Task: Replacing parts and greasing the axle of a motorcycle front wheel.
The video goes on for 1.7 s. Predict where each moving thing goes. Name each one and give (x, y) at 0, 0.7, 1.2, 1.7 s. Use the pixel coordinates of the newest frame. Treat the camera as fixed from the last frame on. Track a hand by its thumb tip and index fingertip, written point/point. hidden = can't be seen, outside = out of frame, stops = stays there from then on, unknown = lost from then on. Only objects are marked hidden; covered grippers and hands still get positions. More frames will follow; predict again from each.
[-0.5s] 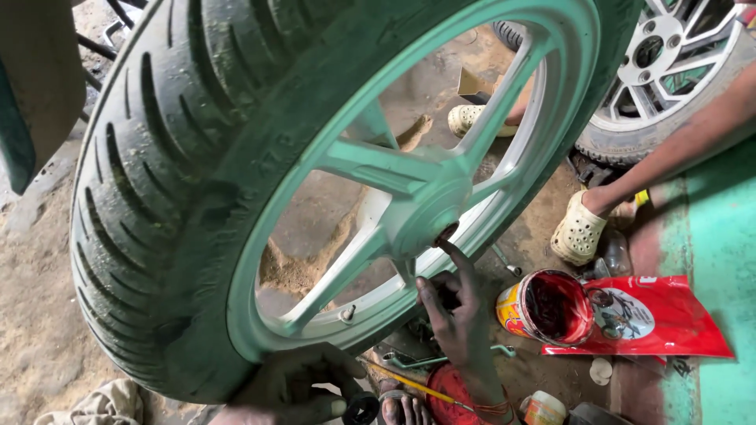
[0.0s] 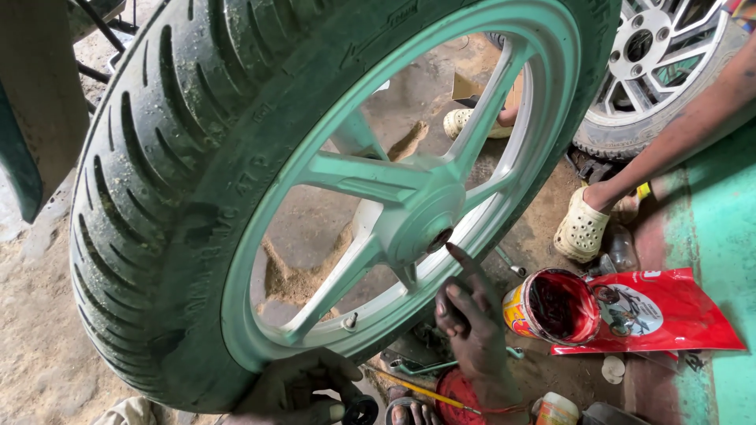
black round oil seal: (360, 411) (362, 413) (364, 398) (394, 378)
left hand: (337, 408)/(353, 377) (339, 410)/(357, 377) (344, 395)/(355, 360) (364, 375)/(373, 336)
right hand: (452, 288)/(452, 246) (438, 290)/(446, 244) (436, 341)/(434, 301) (403, 408)/(409, 342)

